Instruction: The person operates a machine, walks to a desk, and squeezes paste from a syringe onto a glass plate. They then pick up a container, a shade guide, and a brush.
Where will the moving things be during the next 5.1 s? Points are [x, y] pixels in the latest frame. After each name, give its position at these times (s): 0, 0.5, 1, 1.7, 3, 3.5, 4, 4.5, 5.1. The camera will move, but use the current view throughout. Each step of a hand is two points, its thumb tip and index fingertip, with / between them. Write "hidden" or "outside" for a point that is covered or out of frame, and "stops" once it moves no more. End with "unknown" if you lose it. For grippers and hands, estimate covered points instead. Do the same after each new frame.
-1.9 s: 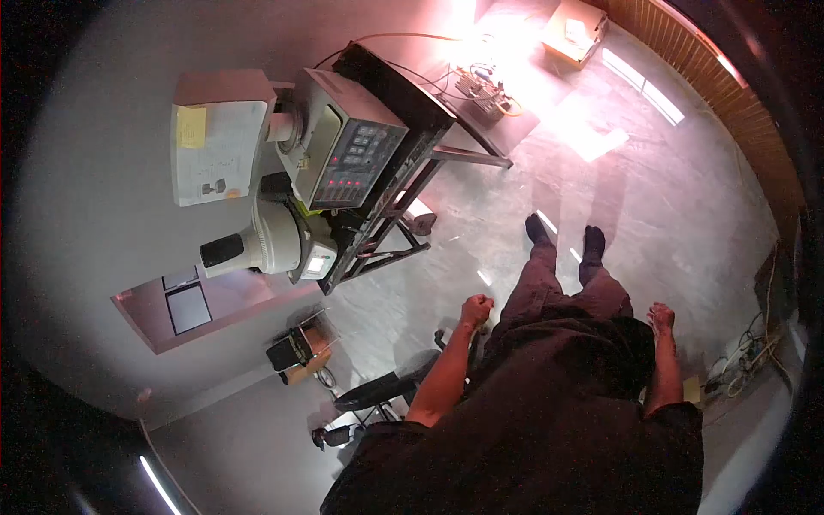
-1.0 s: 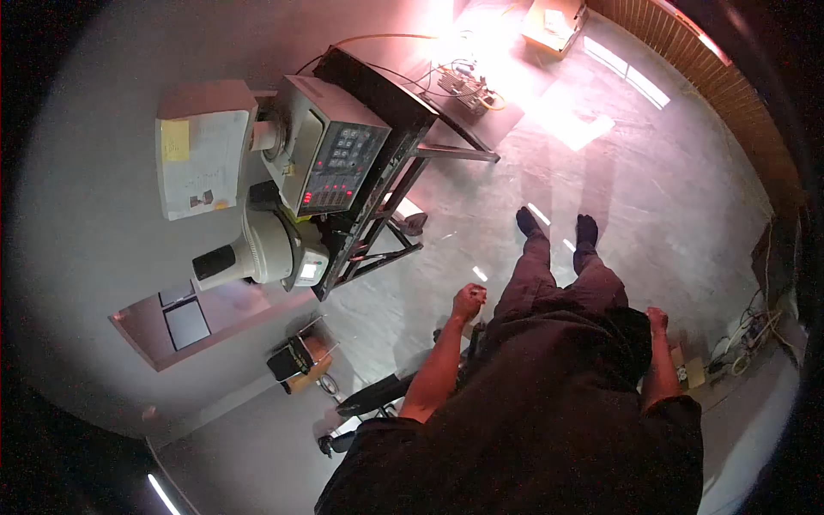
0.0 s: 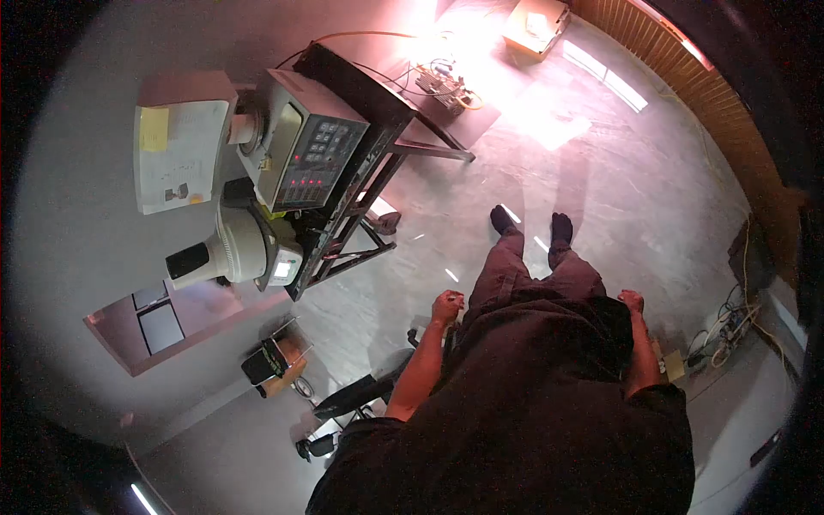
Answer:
left hand: [462, 295]/[462, 295] [462, 300]/[461, 301] [463, 301]/[462, 302] [545, 278]/[519, 211] [403, 291]/[411, 275] [346, 292]/[356, 288] [292, 323]/[300, 312] [264, 329]/[275, 333] [246, 342]/[257, 347]
right hand: [623, 289]/[621, 284] [627, 280]/[625, 278] [625, 283]/[623, 279] [544, 253]/[536, 224] [361, 274]/[361, 277] [321, 295]/[322, 297] [309, 300]/[314, 304] [270, 325]/[277, 336] [247, 334]/[258, 341]

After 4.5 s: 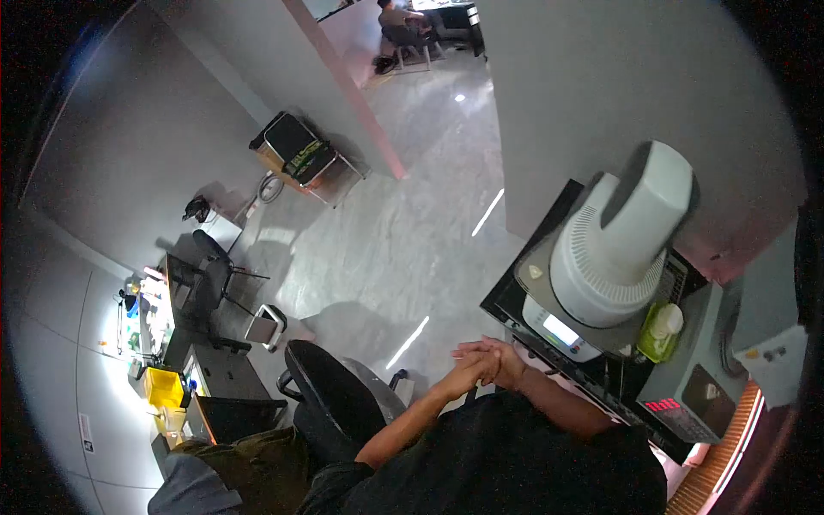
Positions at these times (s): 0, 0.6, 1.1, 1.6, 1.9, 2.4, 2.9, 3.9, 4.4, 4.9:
left hand: [492, 353]/[488, 374] [399, 229]/[400, 261] [337, 187]/[344, 205] [311, 159]/[311, 158] [293, 148]/[287, 145] [255, 170]/[264, 171] [233, 230]/[236, 235] [242, 280]/[246, 282] [194, 334]/[195, 333] [216, 328]/[219, 325]
right hand: [485, 338]/[461, 347] [424, 238]/[405, 252] [357, 188]/[346, 200] [304, 159]/[301, 174] [290, 145]/[285, 159] [255, 170]/[253, 182] [231, 192]/[230, 199] [175, 251]/[175, 253] [169, 277]/[170, 279] [162, 311]/[162, 313]

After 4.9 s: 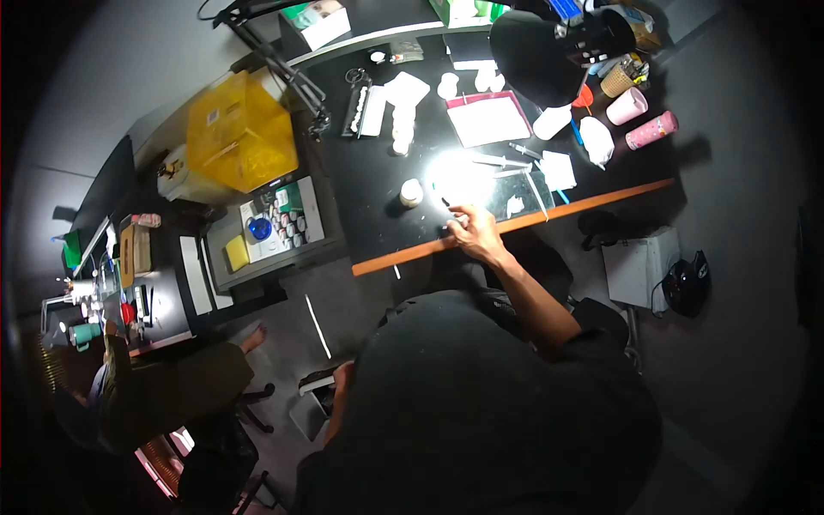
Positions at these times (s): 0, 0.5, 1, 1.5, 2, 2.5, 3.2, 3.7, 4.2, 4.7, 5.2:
left hand: [348, 353]/[352, 359] [327, 228]/[317, 227] [348, 207]/[334, 213] [346, 209]/[334, 217] [355, 211]/[333, 217] [353, 207]/[326, 214] [358, 211]/[331, 215] [358, 211]/[333, 215] [364, 237]/[350, 237] [441, 286]/[435, 288] [446, 256]/[438, 251]
right hand: [451, 222]/[453, 209] [574, 175]/[574, 173] [579, 172]/[584, 173] [582, 171]/[586, 174] [583, 173]/[582, 175] [584, 188]/[586, 187] [581, 189]/[583, 187] [578, 187]/[583, 184] [578, 183]/[580, 180] [579, 173]/[578, 171] [587, 171]/[589, 177]

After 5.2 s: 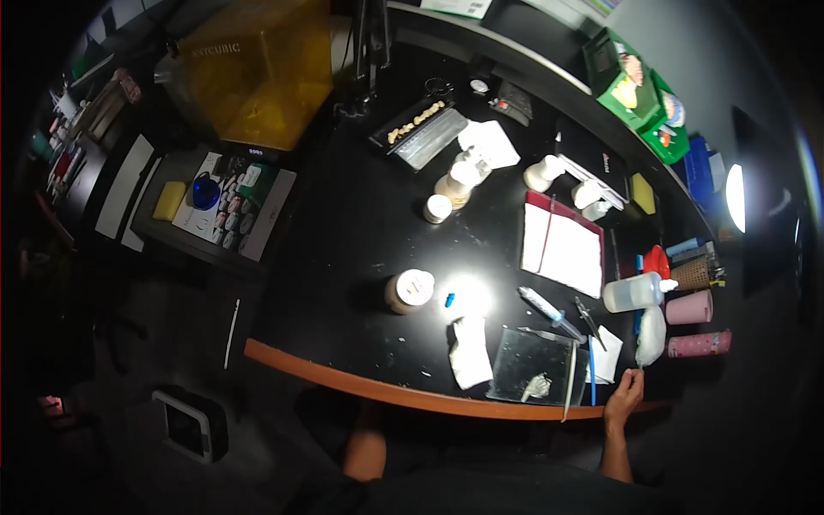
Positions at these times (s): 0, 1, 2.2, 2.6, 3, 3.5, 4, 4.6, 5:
syringe: [550, 312] [544, 303] [497, 284] [493, 281] [509, 287] [522, 309] [507, 313] [618, 349] [624, 359]
small blue syringe cap: [449, 300] [449, 300] [471, 304] [470, 300] [488, 318] [501, 331] [564, 338] [617, 342] [629, 348]
left hand: [394, 375]/[388, 363] [410, 437]/[405, 440] [472, 318]/[465, 309] [471, 316]/[462, 307] [487, 335]/[483, 326] [497, 348]/[495, 340] [498, 344]/[477, 349] [451, 357]/[443, 355] [472, 349]/[452, 325]
right hand: [631, 371]/[628, 377] [569, 340]/[572, 324] [521, 320]/[519, 310] [522, 317]/[518, 310] [537, 326]/[531, 316] [540, 348]/[539, 335] [531, 356]/[527, 344] [627, 378]/[626, 374] [628, 377]/[627, 379]

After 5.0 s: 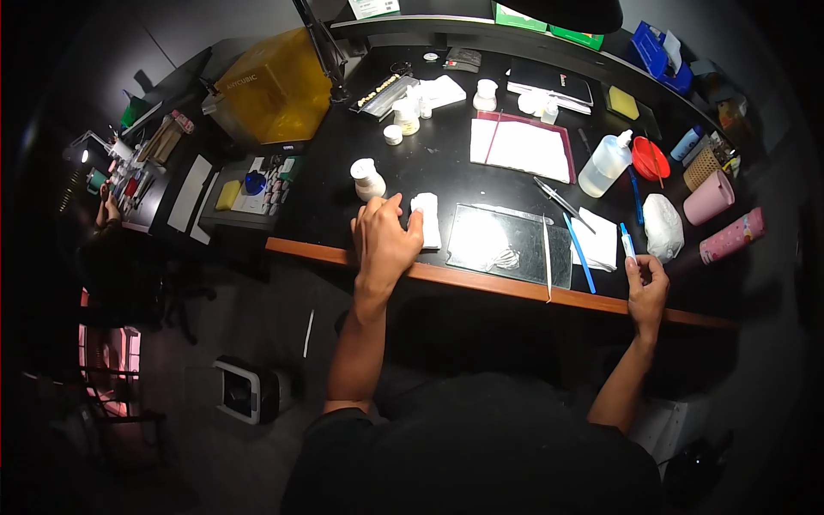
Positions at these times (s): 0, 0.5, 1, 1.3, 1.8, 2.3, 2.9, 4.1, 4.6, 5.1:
folded white tissue: [426, 221] [427, 225] [424, 236] [435, 239] [375, 236] [329, 230] [286, 226] [423, 219] [288, 219] [377, 192]
beige powder jar with white lid: [367, 179] [367, 179] [367, 179] [367, 179] [367, 179] [367, 179] [396, 160] [559, 250] [552, 255] [569, 260]
left hand: [416, 212]/[400, 198] [416, 224]/[421, 218] [438, 264]/[431, 237] [472, 289]/[451, 242] [412, 271]/[383, 234] [353, 254]/[333, 229] [316, 235]/[287, 223] [452, 255]/[432, 220] [298, 226]/[292, 215] [369, 201]/[372, 182]
right hand: [630, 258]/[633, 265] [631, 258]/[633, 265] [628, 257]/[630, 263] [625, 258]/[629, 261] [627, 250]/[632, 244] [459, 232]/[448, 201] [392, 164]/[383, 143] [568, 260]/[571, 229] [562, 265]/[565, 233] [580, 269]/[584, 238]

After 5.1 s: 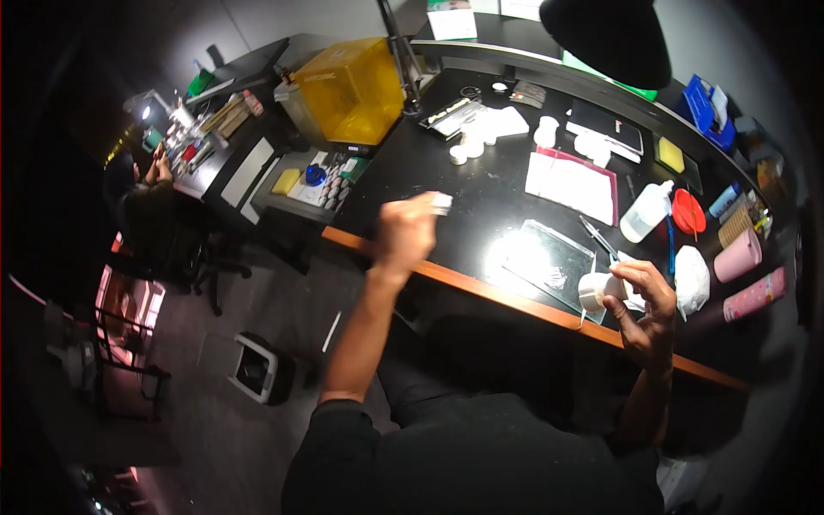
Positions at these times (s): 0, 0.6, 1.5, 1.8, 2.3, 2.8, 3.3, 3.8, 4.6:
folded white tissue: [439, 203] [331, 212] [352, 209] [451, 215] [404, 222] [357, 249] [376, 241] [411, 236] [445, 246]
beige powder jar with white lid: [601, 291] [601, 294] [600, 295] [603, 299] [556, 248] [501, 178] stops
left hand: [431, 210]/[437, 193] [325, 213]/[330, 203] [336, 213]/[349, 199] [443, 218]/[455, 199] [395, 223]/[397, 208] [346, 253]/[345, 243] [371, 246]/[367, 229] [402, 236]/[413, 229] [450, 249]/[448, 244]
right hand: [609, 299]/[617, 272] [610, 304]/[618, 278] [608, 305]/[617, 279] [610, 306]/[619, 280] [560, 250]/[557, 222] [495, 178]/[497, 159] [466, 235]/[455, 206] [627, 301]/[632, 268] [673, 320]/[677, 304]

